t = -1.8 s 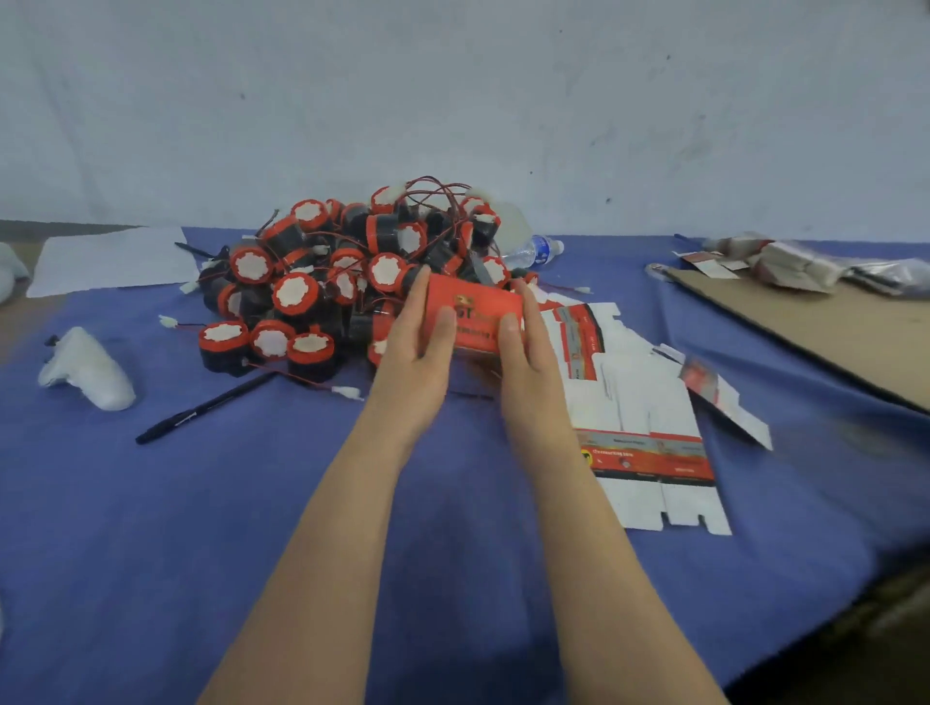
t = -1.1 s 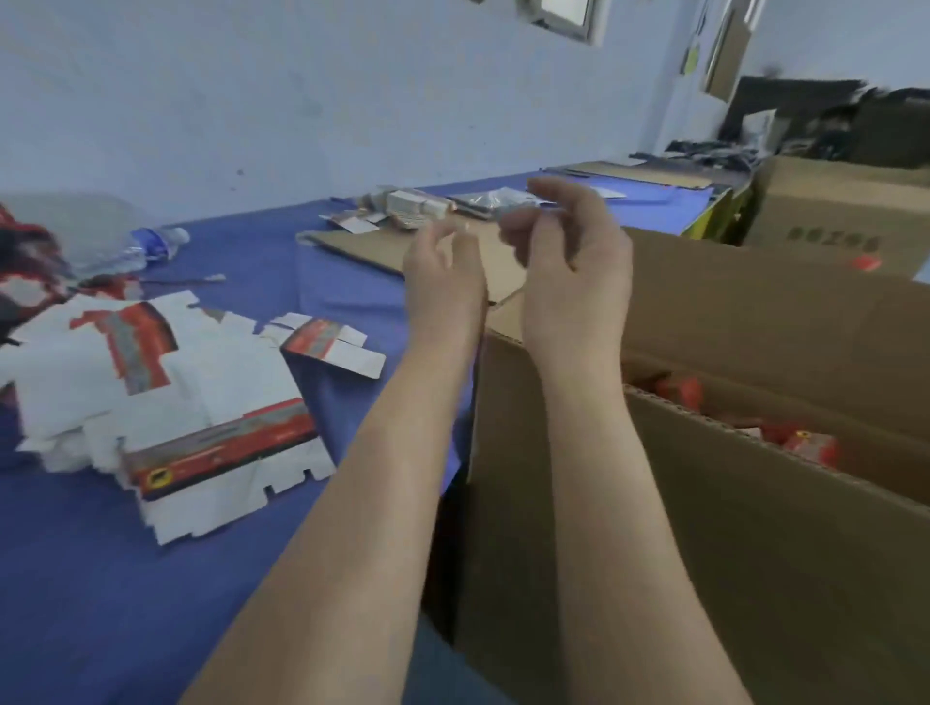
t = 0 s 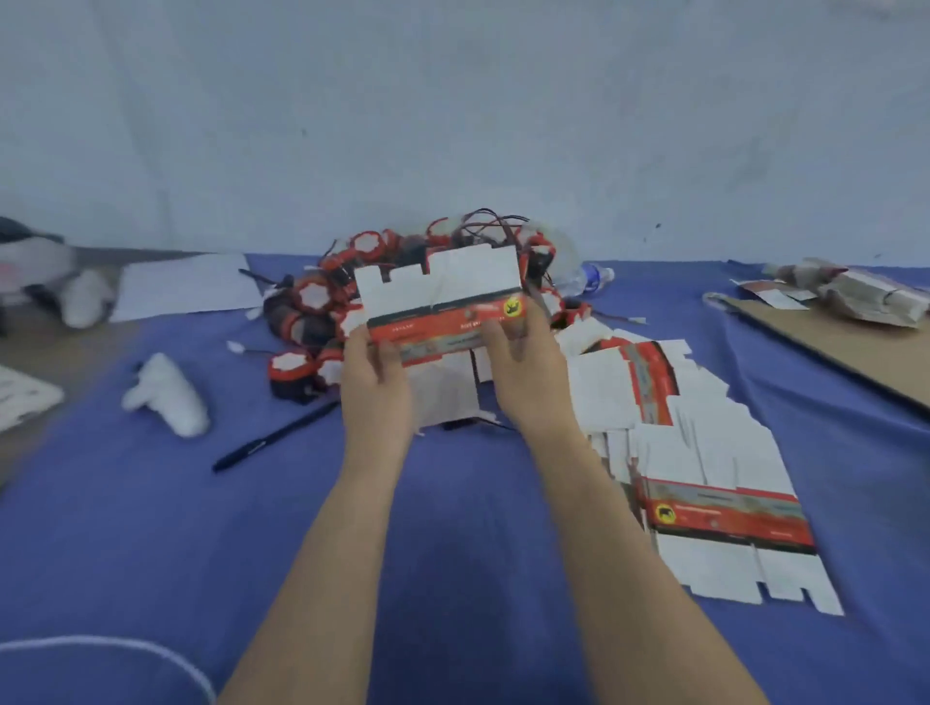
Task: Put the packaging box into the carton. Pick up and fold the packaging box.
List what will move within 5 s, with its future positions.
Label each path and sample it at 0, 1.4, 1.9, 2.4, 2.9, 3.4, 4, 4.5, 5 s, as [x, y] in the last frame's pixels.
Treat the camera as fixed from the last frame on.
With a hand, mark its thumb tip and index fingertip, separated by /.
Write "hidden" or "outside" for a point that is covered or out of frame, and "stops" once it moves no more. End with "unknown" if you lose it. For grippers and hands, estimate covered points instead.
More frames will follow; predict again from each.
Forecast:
red and white packaging box: [442, 329] [422, 396] [437, 398] [399, 401] [439, 387] [434, 406] [421, 388] [433, 390] [403, 382]
left hand: [386, 329]/[390, 309] [400, 361]/[387, 334] [413, 374]/[401, 342] [369, 353]/[361, 349] [432, 394]/[392, 339] [441, 422]/[383, 345] [403, 365]/[356, 336] [405, 368]/[375, 331] [374, 378]/[357, 332]
right hand: [485, 318]/[501, 286] [471, 339]/[422, 356] [464, 353]/[429, 371] [414, 376]/[397, 373] [471, 338]/[451, 355] [458, 372]/[445, 349] [439, 378]/[435, 352] [442, 373]/[441, 359] [441, 361]/[431, 337]

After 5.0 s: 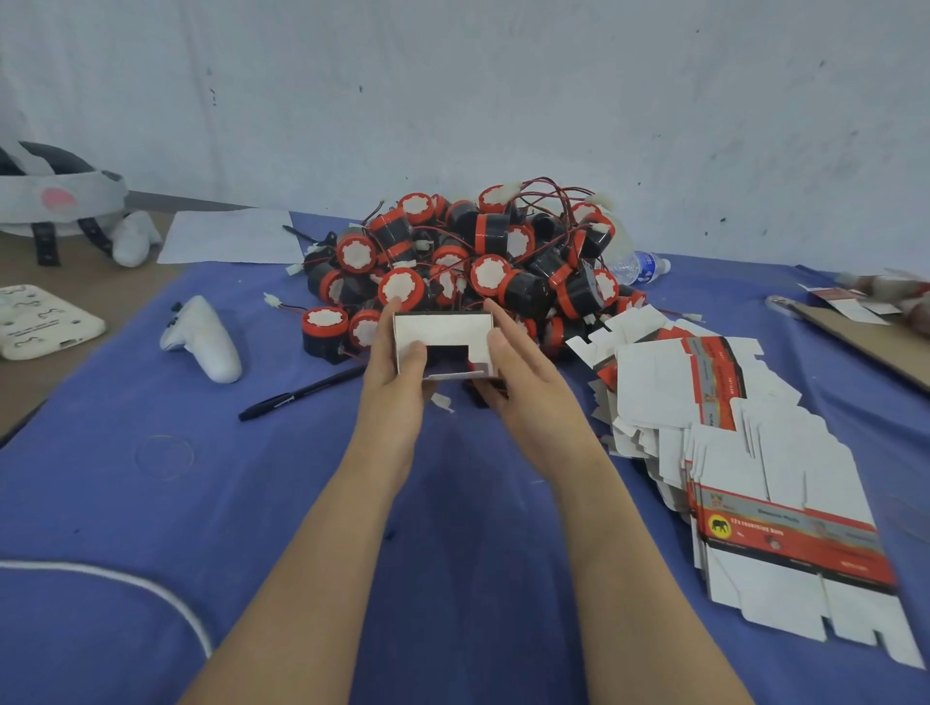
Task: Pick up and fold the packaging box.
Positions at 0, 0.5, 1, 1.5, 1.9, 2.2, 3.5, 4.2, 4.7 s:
red and white packaging box: [445, 347] [456, 346] [478, 360] [451, 356] [498, 368] [460, 357] [445, 357] [446, 359] [455, 358]
left hand: [415, 341]/[401, 290] [444, 345]/[409, 284] [465, 350]/[438, 284] [430, 370]/[427, 302] [479, 362]/[479, 314] [448, 356]/[427, 301] [422, 359]/[398, 302] [450, 359]/[398, 302] [424, 335]/[402, 296]
right hand: [488, 330]/[480, 303] [499, 335]/[485, 312] [483, 370]/[485, 328] [473, 346]/[484, 307] [522, 328]/[516, 338] [462, 355]/[481, 325] [465, 368]/[471, 316] [476, 371]/[472, 326] [474, 365]/[475, 326]

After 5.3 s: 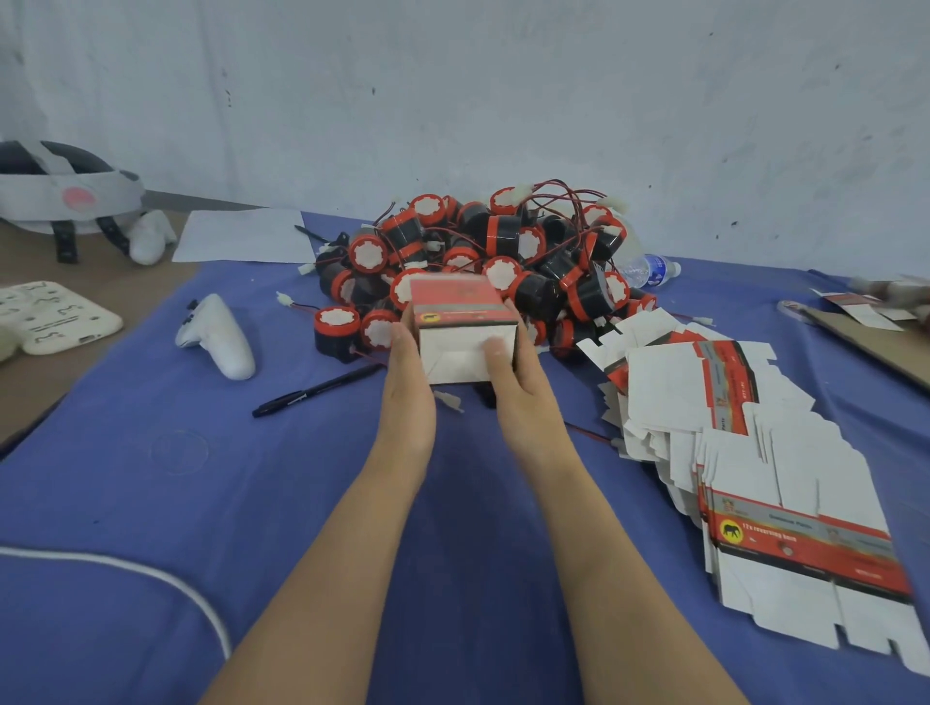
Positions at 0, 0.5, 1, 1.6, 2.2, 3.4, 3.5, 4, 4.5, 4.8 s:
red and white packaging box: [464, 331] [440, 345] [444, 366] [486, 402] [489, 397] [361, 339] [393, 332] [462, 344] [504, 369] [470, 358]
left hand: [394, 319]/[434, 309] [383, 325]/[408, 327] [384, 313]/[420, 347] [499, 356]/[489, 367] [492, 357]/[488, 362] [399, 322]/[354, 321] [422, 315]/[376, 304] [465, 358]/[417, 319] [476, 355]/[429, 323] [427, 335]/[449, 332]
right hand: [491, 340]/[493, 300] [401, 387]/[423, 355] [465, 338]/[462, 334] [500, 326]/[469, 376] [514, 319]/[505, 384] [409, 376]/[410, 327] [448, 359]/[451, 319] [532, 333]/[527, 312] [532, 348]/[521, 353] [490, 333]/[495, 327]

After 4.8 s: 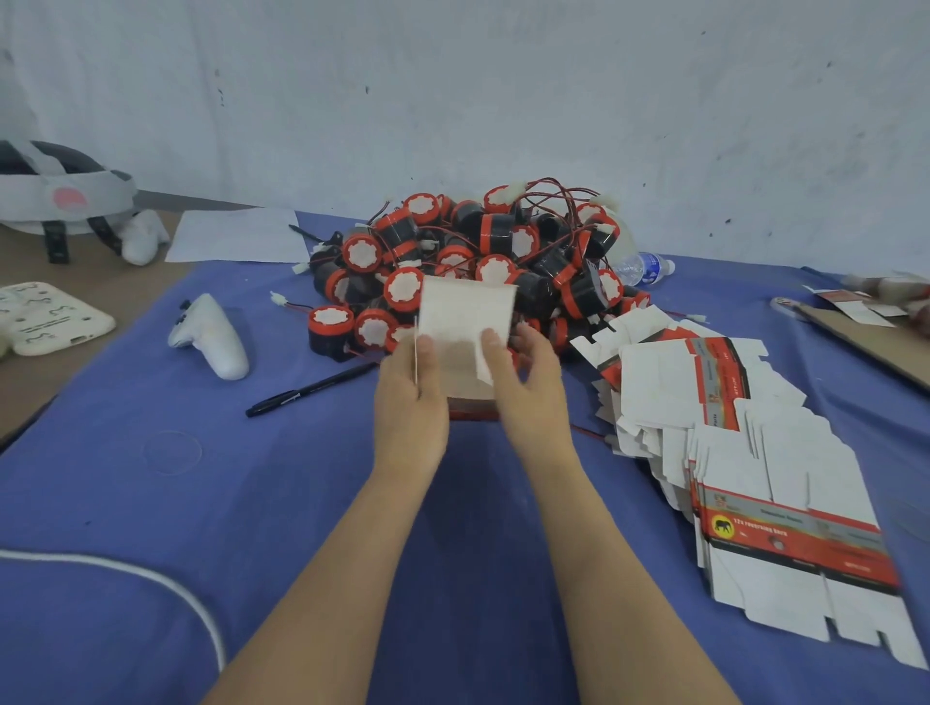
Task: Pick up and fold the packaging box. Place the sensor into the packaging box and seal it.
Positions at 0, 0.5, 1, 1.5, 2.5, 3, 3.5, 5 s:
red and white packaging box: [464, 356] [465, 343] [428, 360] [431, 364] [444, 388] [450, 390] [439, 371] [482, 411]
black and red wired sensor: [498, 367] [498, 367] [498, 367] [498, 367] [559, 285] [448, 375] [439, 360] [464, 411]
left hand: [421, 334]/[443, 330] [382, 311]/[441, 310] [401, 343]/[396, 353] [392, 335]/[400, 351] [401, 355]/[409, 377] [402, 332]/[437, 354] [402, 334]/[443, 360] [465, 389]/[455, 376]
right hand: [483, 330]/[488, 325] [498, 360]/[486, 347] [430, 397]/[408, 402] [402, 414]/[401, 417] [548, 267]/[587, 272] [435, 393]/[452, 332] [436, 383]/[436, 355] [570, 317]/[575, 341]

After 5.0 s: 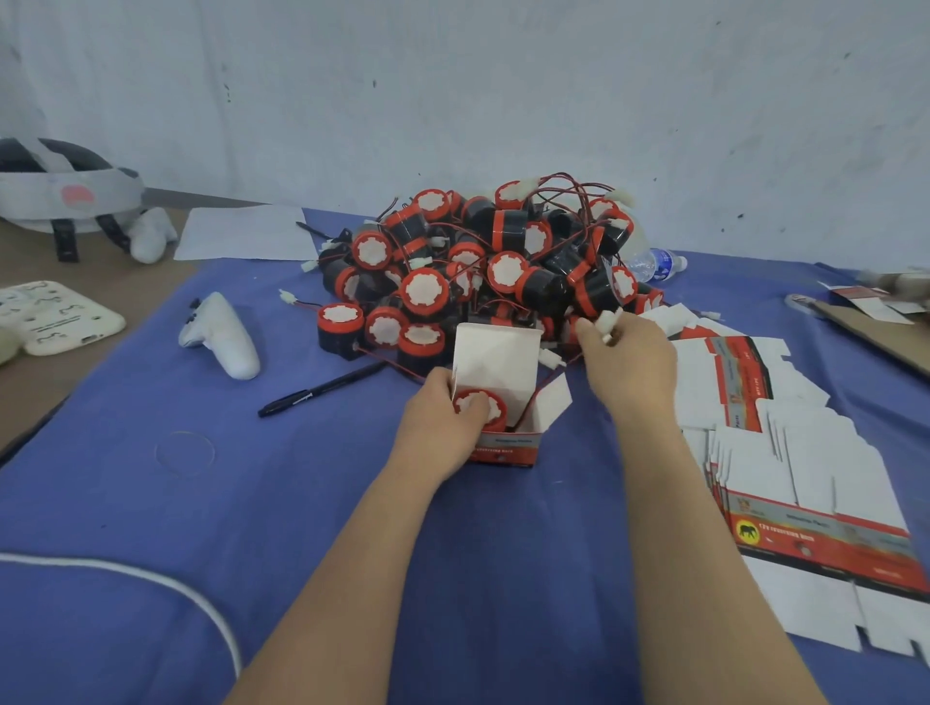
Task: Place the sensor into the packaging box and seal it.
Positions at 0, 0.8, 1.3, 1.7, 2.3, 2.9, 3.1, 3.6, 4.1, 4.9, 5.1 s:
red and white packaging box: [497, 411] [468, 398] [470, 399] [466, 397] [469, 399] [474, 399] [473, 399] [475, 401] [486, 403] stops
black and red wired sensor: [480, 411] [465, 403] [463, 401] [459, 399] [469, 401] [472, 400] [470, 401] [469, 401] [477, 404] [472, 397] [475, 394]
left hand: [480, 389]/[469, 375] [441, 381]/[432, 374] [446, 382]/[437, 375] [448, 380]/[436, 376] [447, 381]/[433, 372] [453, 380]/[435, 369] [456, 382]/[437, 368] [460, 381]/[439, 366] [468, 384]/[451, 373] [484, 365]/[461, 353] [459, 355]/[481, 357]
right hand: [587, 315]/[592, 340] [494, 373]/[459, 378] [490, 377]/[492, 380] [469, 381]/[478, 401] [489, 378]/[489, 373] [496, 366]/[494, 378] [493, 380]/[492, 387] [483, 379]/[484, 385] [496, 389]/[556, 356] [504, 385]/[492, 387] [504, 384]/[529, 338]

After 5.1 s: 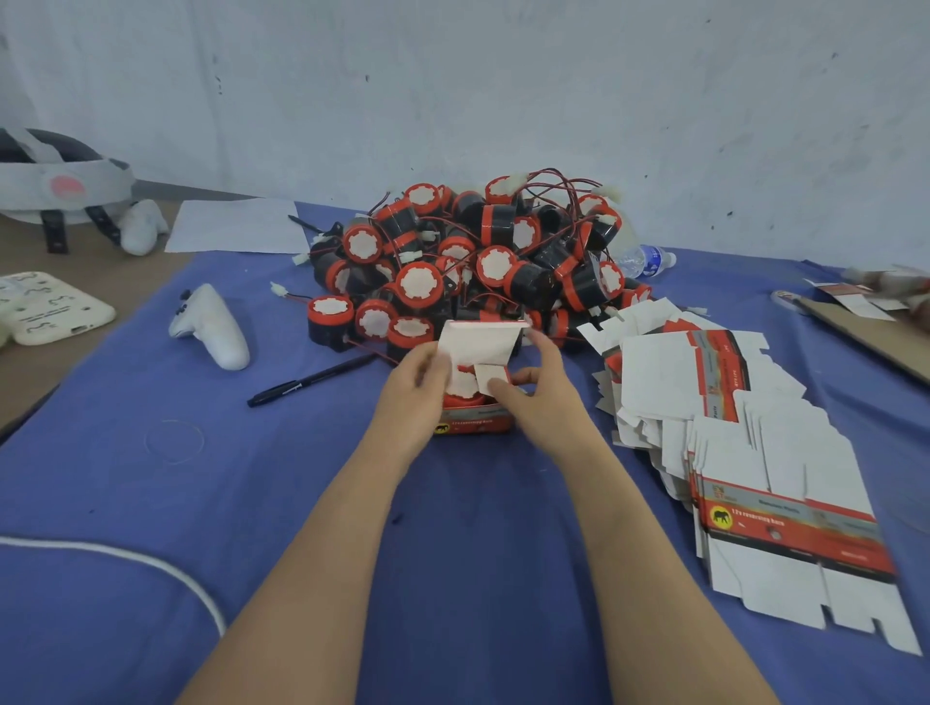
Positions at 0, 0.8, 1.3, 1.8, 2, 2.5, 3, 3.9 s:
red and white packaging box: [475, 390] [483, 400] [478, 398] [477, 397] [480, 398] [469, 393] [467, 391] outside
left hand: [446, 346]/[468, 348] [447, 367]/[478, 356] [461, 379]/[474, 358] [442, 375]/[471, 356] [441, 370]/[465, 356] [437, 359]/[447, 335] [432, 372]/[418, 346] outside
right hand: [491, 375]/[516, 330] [493, 385]/[482, 358] [501, 366]/[481, 354] [497, 368]/[480, 352] [492, 369]/[474, 352] [486, 372]/[486, 343] [484, 379]/[509, 349] outside

